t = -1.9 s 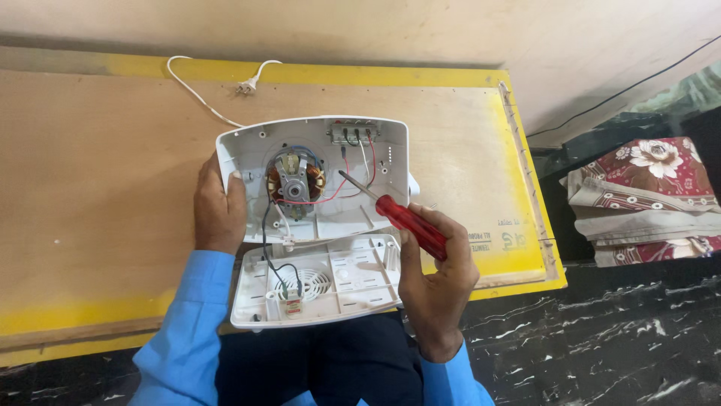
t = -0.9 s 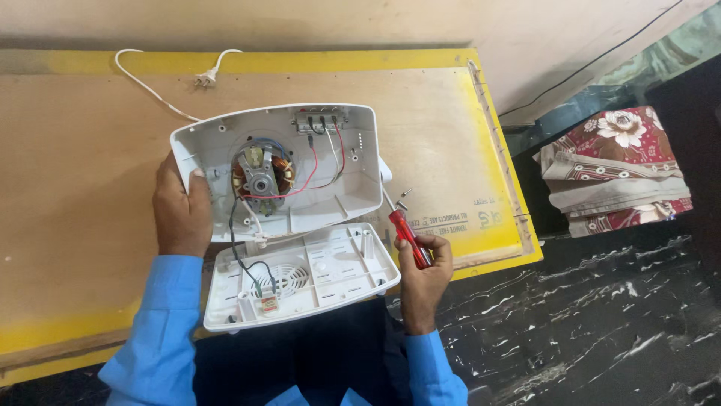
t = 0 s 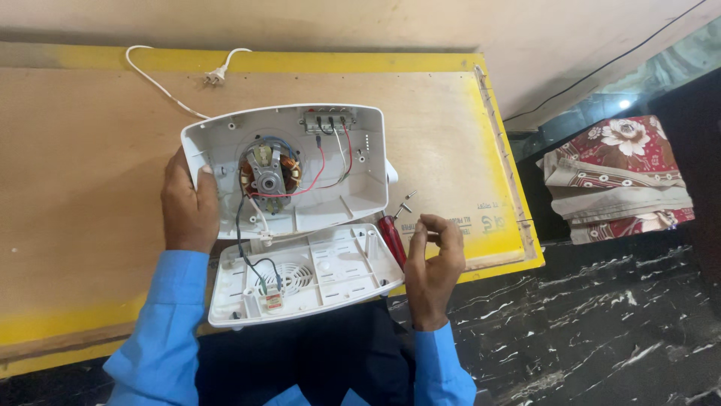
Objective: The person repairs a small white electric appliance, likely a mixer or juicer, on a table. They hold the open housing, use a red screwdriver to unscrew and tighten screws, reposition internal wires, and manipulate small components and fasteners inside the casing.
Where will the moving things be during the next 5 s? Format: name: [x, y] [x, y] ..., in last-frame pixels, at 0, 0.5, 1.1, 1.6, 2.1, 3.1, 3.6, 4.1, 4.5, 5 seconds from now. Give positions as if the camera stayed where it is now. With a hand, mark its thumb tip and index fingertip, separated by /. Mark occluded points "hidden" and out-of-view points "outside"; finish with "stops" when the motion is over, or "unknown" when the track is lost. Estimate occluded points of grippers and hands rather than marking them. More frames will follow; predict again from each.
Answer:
red wire with grey connector: [311, 186] [311, 186] [303, 190] [303, 189] [303, 189] [302, 216] [307, 230] [271, 216] stops
left hand: [207, 159]/[197, 128] [223, 135]/[212, 96] [273, 111]/[267, 104] [273, 111]/[264, 108] [275, 108]/[265, 109] [266, 112]/[258, 106] [291, 193]/[294, 175] [311, 244]/[315, 235] [308, 253]/[311, 248] [308, 252]/[307, 249]
right hand: [419, 227]/[424, 219] [349, 159]/[353, 140] [310, 159]/[323, 148] [311, 145]/[326, 154] [312, 139]/[324, 152] [321, 184]/[316, 180] [328, 230]/[321, 219] [315, 257]/[318, 242] [314, 262]/[326, 246] [311, 267]/[316, 256]

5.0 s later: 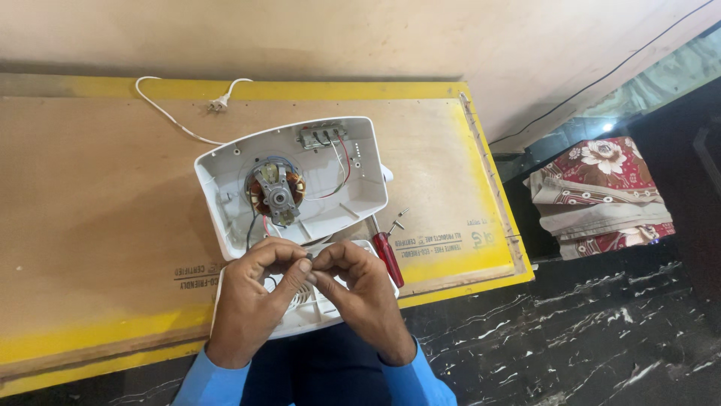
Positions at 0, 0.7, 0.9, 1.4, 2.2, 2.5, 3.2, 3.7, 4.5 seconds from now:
red wire with grey connector: [269, 230] [269, 236] [269, 235] [269, 238] [268, 239] [267, 240] [265, 243] [265, 242] [273, 244]
right hand: [308, 279]/[313, 268] [306, 271]/[320, 261] [308, 270]/[324, 259] [305, 274]/[315, 262] [315, 261]/[311, 245] [305, 259]/[297, 252] [313, 262]/[302, 251] [306, 270]/[303, 264] [300, 286]/[304, 277]

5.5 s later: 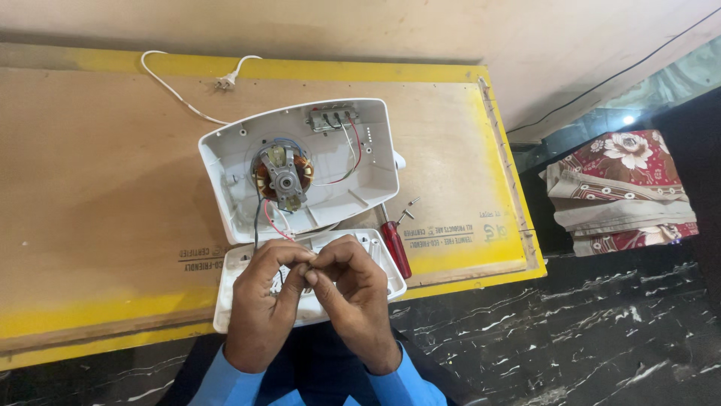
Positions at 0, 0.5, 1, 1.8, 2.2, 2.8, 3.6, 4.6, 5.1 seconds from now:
red wire with grey connector: [278, 231] [277, 231] [279, 232] [320, 218] [330, 208] [321, 195] stops
left hand: [309, 265]/[306, 257] [308, 264]/[306, 258] [310, 265]/[307, 258] [316, 225]/[317, 223] [321, 193]/[321, 192] [304, 114]/[301, 100] [298, 115]/[301, 107] stops
right hand: [309, 276]/[314, 264] [311, 268]/[311, 259] [312, 270]/[318, 262] [316, 236]/[331, 222] [339, 191]/[349, 178] [331, 153]/[335, 153] [331, 146]/[334, 143] [333, 151]/[336, 148] [333, 154]/[337, 150]

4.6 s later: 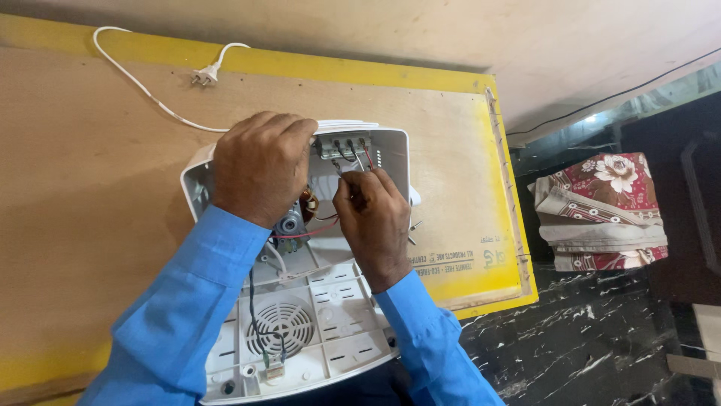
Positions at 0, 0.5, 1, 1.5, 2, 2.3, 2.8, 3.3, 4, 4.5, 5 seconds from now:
red wire with grey connector: [322, 228] [322, 229] [322, 228] [322, 227] [320, 228] [319, 228] [319, 227] [319, 228] [331, 212] stops
right hand: [341, 182]/[345, 179] [341, 184]/[346, 181] [340, 182]/[344, 177] [338, 178]/[342, 170] [335, 173]/[341, 174] [334, 174]/[340, 175] [332, 174]/[337, 173] [332, 175]/[339, 176] outside unknown

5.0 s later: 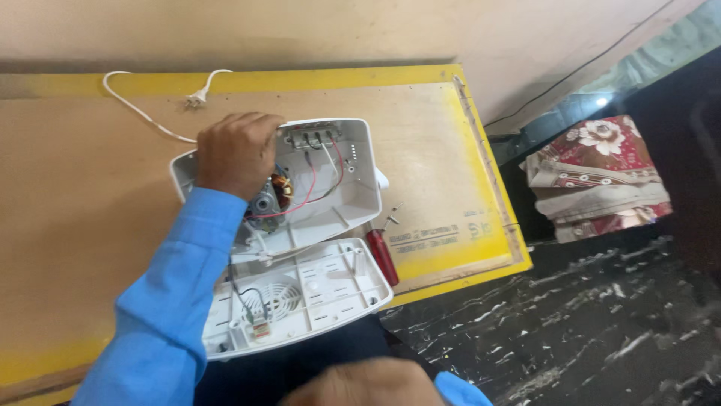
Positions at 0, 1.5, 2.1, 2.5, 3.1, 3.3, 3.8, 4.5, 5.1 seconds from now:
dark wire with red end: [340, 178] hidden hidden [323, 192] [325, 191] [326, 191] [331, 190] [333, 206] [327, 218]
left hand: [275, 134]/[281, 125] [280, 133]/[276, 125] [279, 134]/[276, 126] [282, 132]/[276, 124] [279, 132]/[276, 125] [280, 131]/[276, 125] [282, 125]/[276, 120] [287, 130]/[279, 116] [340, 254]/[341, 238]
right hand: outside [315, 141]/[322, 137] [315, 143]/[322, 140] [330, 145]/[333, 133] [325, 134]/[331, 139] [325, 134]/[333, 142] [331, 140]/[339, 146] [349, 218]/[351, 218] [341, 257]/[340, 247]

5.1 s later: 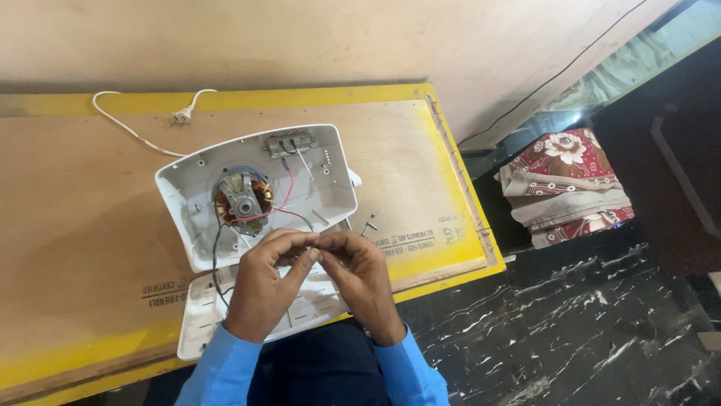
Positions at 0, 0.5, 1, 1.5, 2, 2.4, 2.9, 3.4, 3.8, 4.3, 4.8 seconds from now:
left hand: [316, 253]/[317, 238] [306, 243]/[306, 242] [304, 244]/[304, 243] [307, 245]/[306, 245] [308, 247]/[307, 243] [306, 248]/[306, 247] [308, 249]/[308, 248] stops
right hand: [318, 256]/[317, 248] [315, 260]/[317, 246] [311, 254]/[320, 247] [311, 256]/[324, 244] [313, 257]/[325, 240] [311, 257]/[325, 236] [316, 254]/[327, 225] [318, 253]/[316, 243] stops

